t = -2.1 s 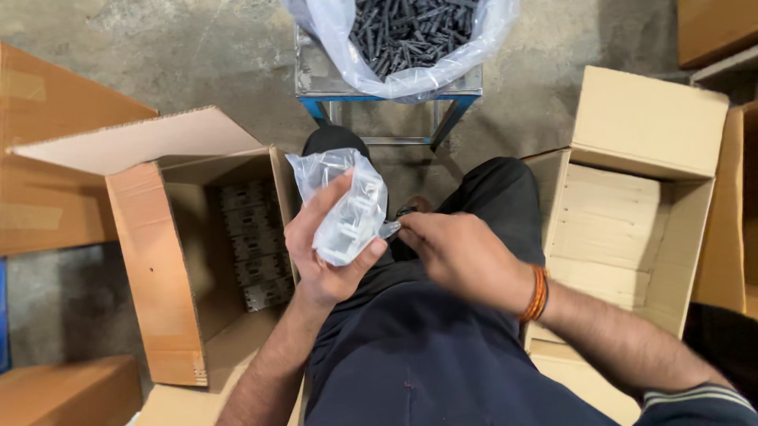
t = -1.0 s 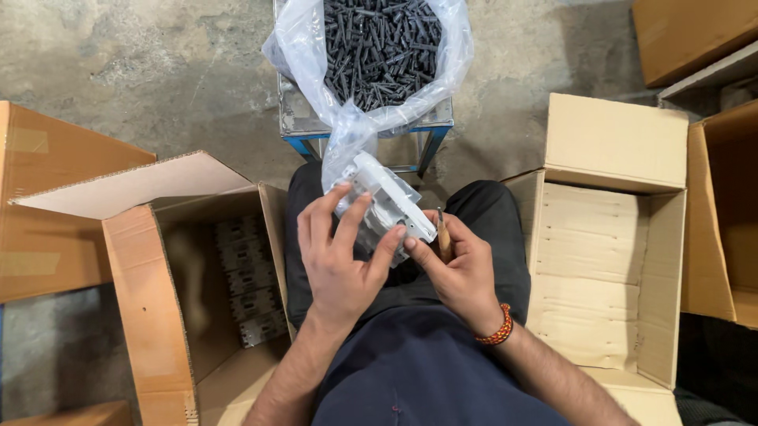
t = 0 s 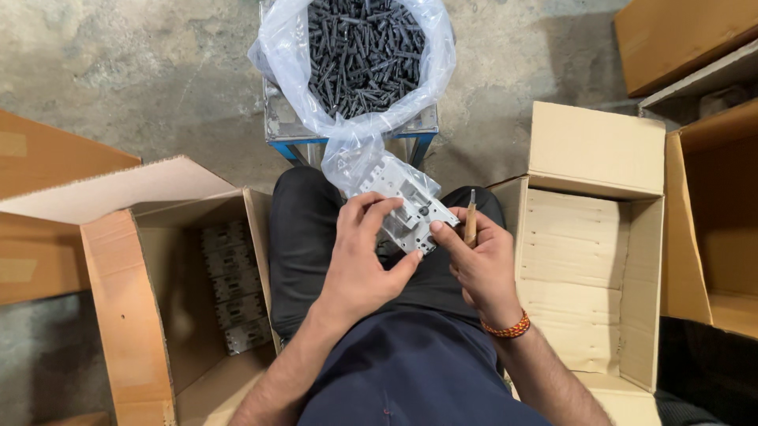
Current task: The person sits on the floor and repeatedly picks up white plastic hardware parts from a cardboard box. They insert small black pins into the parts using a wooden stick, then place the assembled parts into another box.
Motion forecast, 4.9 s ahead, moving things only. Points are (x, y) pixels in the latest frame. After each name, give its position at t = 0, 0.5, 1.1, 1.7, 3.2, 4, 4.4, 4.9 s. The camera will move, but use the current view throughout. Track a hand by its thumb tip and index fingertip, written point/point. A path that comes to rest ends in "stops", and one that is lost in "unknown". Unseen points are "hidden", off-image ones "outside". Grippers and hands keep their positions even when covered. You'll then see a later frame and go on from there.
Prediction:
white plastic housing in clear bag: (405, 207) (401, 209) (413, 233) (416, 241) (407, 277) (406, 276) (585, 206) (606, 199)
wooden-handled pick tool: (470, 222) (456, 239) (469, 243) (466, 216) hidden (452, 248) (630, 226) hidden
left hand: (413, 250)/(395, 205) (395, 231)/(387, 212) (417, 232)/(413, 226) (406, 240)/(409, 240) (417, 278)/(403, 238) (421, 258)/(417, 235) (380, 253)/(380, 241) (256, 262)/(254, 260)
right hand: (437, 229)/(440, 221) (418, 238)/(432, 224) (440, 237)/(447, 209) (446, 225)/(437, 219) (415, 229)/(408, 222) (432, 259)/(430, 255) (609, 215)/(604, 227) (637, 195)/(639, 205)

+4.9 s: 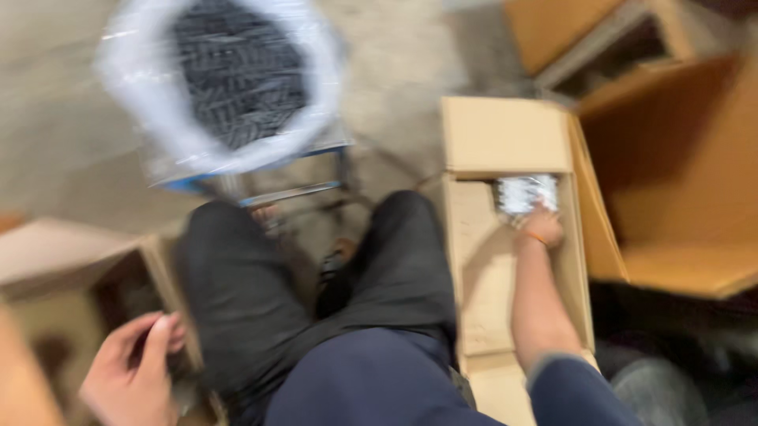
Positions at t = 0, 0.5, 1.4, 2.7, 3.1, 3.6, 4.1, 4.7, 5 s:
white plastic housing in clear bag: (526, 194) (511, 211) stops
white plastic housing in clear bag: hidden hidden (194, 331) (226, 318) (240, 316) (228, 308) (232, 301) (257, 302) (264, 303)
wooden-handled pick tool: hidden hidden (379, 226) (318, 260) (317, 264) (322, 277) (344, 262) (351, 255) (335, 265)
left hand: (163, 321)/(161, 319) (171, 343)/(172, 343) (191, 339)/(191, 333) (203, 327)/(206, 301) (209, 321)/(208, 301) (199, 322)/(190, 304) (203, 308)/(201, 292) (192, 294)/(219, 286) (184, 293)/(222, 282)

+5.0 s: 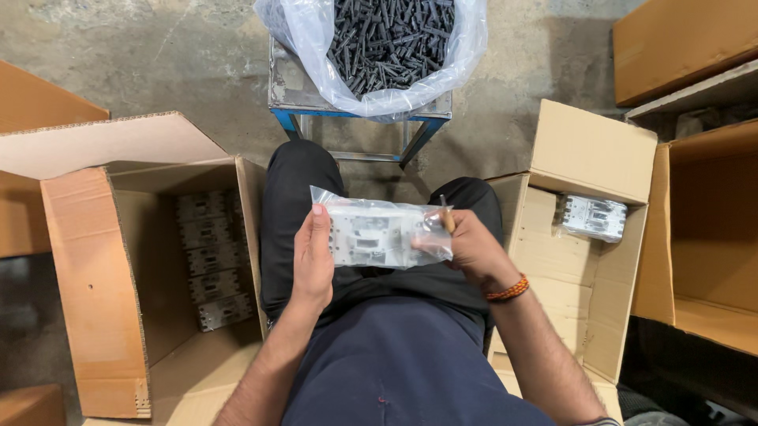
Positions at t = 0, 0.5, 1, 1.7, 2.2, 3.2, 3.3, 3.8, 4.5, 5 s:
white plastic housing in clear bag: (377, 237) (395, 241) (373, 270) (291, 217) (300, 216) (300, 244) (300, 248) (303, 252) (314, 237) (320, 236)
wooden-handled pick tool: (447, 218) (468, 216) (406, 196) (396, 237) (393, 252) (381, 83) (380, 67) (441, 26) (411, 241) (373, 280)
small black pin: hidden hidden hidden hidden hidden hidden hidden (407, 58) (358, 240) (348, 249)
left hand: (316, 209)/(344, 208) (282, 206)/(283, 190) (348, 298)/(389, 260) (273, 233)/(319, 178) (258, 200)/(311, 179) (276, 226)/(324, 209) (276, 232)/(324, 211) (285, 235)/(320, 212) (311, 228)/(334, 212) (329, 235)/(342, 222)
right hand: (416, 239)/(415, 233) (438, 227)/(425, 223) (383, 221)/(371, 209) (370, 253)/(375, 250) (370, 261)/(376, 261) (384, 70)/(385, 62) (384, 78)/(386, 71) (406, 53)/(410, 54) (378, 248)/(378, 230) (380, 274)/(360, 255)

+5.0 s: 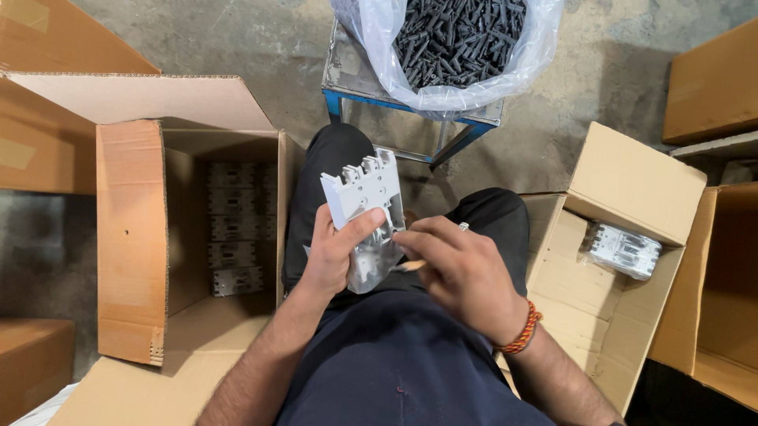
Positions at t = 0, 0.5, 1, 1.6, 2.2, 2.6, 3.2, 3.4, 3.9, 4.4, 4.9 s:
white plastic housing in clear bag: (365, 215) (354, 214) (373, 220) (403, 229) (430, 267) (404, 268) (399, 248) (398, 242) (394, 244) (389, 245) (415, 226)
wooden-handled pick tool: (412, 265) (417, 236) (413, 238) (424, 257) (479, 247) (453, 253) (449, 230) (448, 229) (446, 235) (442, 234) (467, 222)
left hand: (374, 216)/(387, 206) (366, 223)/(375, 196) (392, 245)/(388, 179) (403, 257)/(419, 194) (417, 257)/(398, 182) (383, 268)/(354, 246) (380, 287)/(379, 233) (369, 264)/(373, 224) (380, 254)/(348, 223) (356, 236)/(344, 233) (384, 248)/(380, 239)
right hand: (419, 261)/(403, 238) (428, 253)/(426, 231) (431, 265)/(425, 238) (435, 267)/(429, 279) (449, 268)/(441, 239) (429, 269)/(421, 247) (434, 237)/(432, 244) (433, 237)/(428, 243) (422, 242)/(418, 243) (420, 245)/(415, 243) (444, 230)/(435, 236)

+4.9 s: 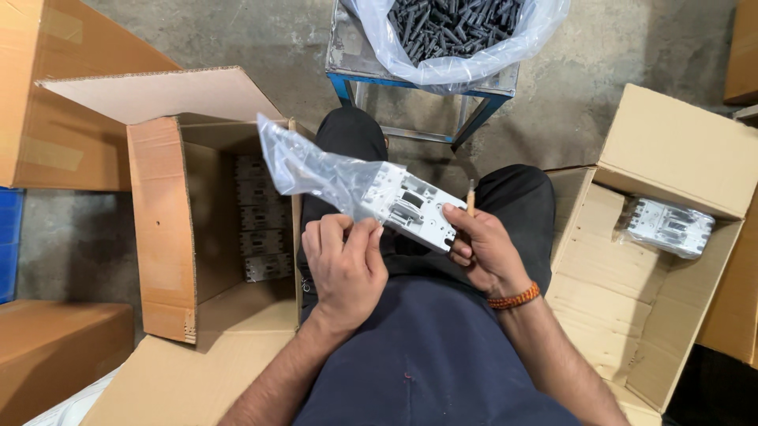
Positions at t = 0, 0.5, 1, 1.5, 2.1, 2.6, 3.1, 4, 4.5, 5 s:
white plastic housing in clear bag: (412, 207) (423, 194) (482, 218) (469, 242) (448, 251) (469, 248) (646, 263) stops
wooden-handled pick tool: (470, 201) (498, 215) (572, 240) (539, 233) (506, 226) (532, 242) (683, 297) (568, 241) (495, 206) (526, 213)
left hand: (377, 230)/(374, 221) (425, 218)/(423, 212) (457, 207)/(461, 213) (494, 271)/(493, 229) (456, 230)/(458, 215) (480, 234)/(483, 223) (430, 229)/(434, 224) (262, 226)/(265, 226) (291, 222)/(293, 220) (286, 222)/(285, 217)
right hand: (445, 210)/(438, 218) (464, 214)/(462, 206) (544, 246)/(555, 218) (498, 216)/(486, 217) (474, 236)/(477, 216) (512, 243)/(501, 241) (672, 273)/(664, 278) (540, 203)/(536, 222) (475, 186)/(476, 199) (508, 202)/(509, 209)

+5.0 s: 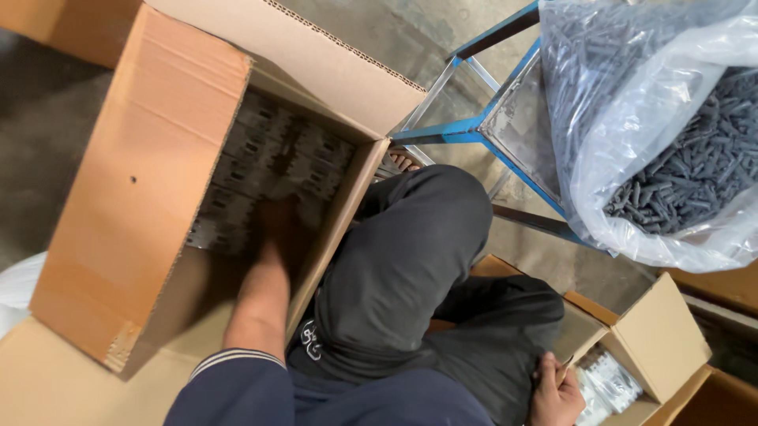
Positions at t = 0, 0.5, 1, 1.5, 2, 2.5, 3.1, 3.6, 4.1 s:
white plastic housing in clear bag: (296, 207) (292, 212) (532, 396) (570, 376) (529, 376) (542, 416) (535, 403) (534, 385) (455, 363)
wooden-handled pick tool: (563, 372) (573, 389) (591, 418) (598, 393) outside outside outside (596, 425) (678, 346)
left hand: (288, 206)/(286, 197) (294, 234)/(287, 200) (505, 392)/(516, 355) outside/(554, 365) (481, 369)/(506, 348) (475, 387)/(508, 363) (505, 348)/(503, 337) (491, 365)/(506, 315) (455, 351)/(480, 320)
right hand: (550, 349)/(544, 352) (568, 370)/(555, 372) (556, 417)/(550, 384) (577, 392)/(560, 380) outside outside outside/(556, 411) outside/(543, 408) (642, 325)/(647, 327)

